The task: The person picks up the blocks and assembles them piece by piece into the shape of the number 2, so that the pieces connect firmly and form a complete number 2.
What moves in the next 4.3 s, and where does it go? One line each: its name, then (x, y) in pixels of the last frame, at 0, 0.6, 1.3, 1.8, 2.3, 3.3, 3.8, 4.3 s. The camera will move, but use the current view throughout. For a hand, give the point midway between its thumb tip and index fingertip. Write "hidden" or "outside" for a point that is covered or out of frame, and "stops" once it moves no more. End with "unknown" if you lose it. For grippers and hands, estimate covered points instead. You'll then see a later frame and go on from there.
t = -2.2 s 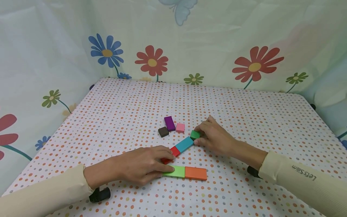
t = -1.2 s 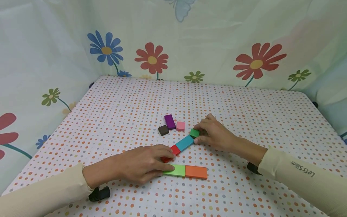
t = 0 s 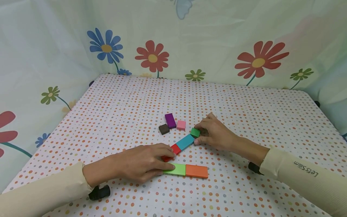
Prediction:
right hand: (202, 137) (202, 136) (202, 133) (203, 132) (205, 128) (212, 124) stops

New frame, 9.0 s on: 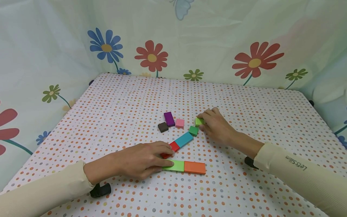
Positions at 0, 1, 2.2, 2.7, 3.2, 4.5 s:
small lime green square block: (200, 122) (197, 121) (194, 121) stops
right hand: (206, 121) (203, 121) (201, 121) (202, 122) (201, 121) (194, 121)

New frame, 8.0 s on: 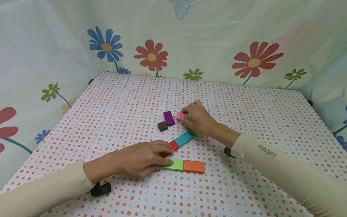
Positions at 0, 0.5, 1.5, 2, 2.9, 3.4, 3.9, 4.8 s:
small pink square block: (181, 116) (182, 114) (184, 114) (186, 114) stops
right hand: (190, 116) (192, 114) (193, 115) (194, 116) (196, 117) (197, 117) (197, 116) (200, 116)

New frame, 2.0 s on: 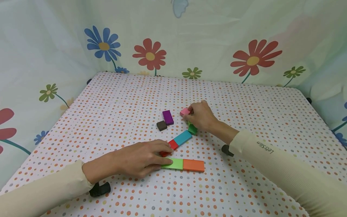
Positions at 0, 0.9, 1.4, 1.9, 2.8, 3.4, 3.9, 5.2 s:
right hand: (194, 115) (195, 116) (196, 116) (197, 114) (199, 115) (198, 128) (195, 137) (193, 147)

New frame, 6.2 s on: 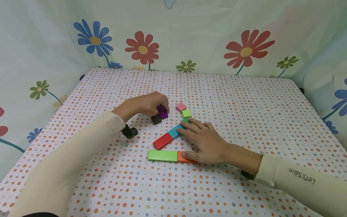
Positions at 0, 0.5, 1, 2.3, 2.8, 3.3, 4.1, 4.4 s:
purple rectangular block: (162, 111) (162, 111) (163, 111) (165, 105) (166, 104) (166, 103) (169, 105) (169, 105)
left hand: (171, 111) (171, 112) (171, 112) (173, 107) (175, 106) (175, 106) stops

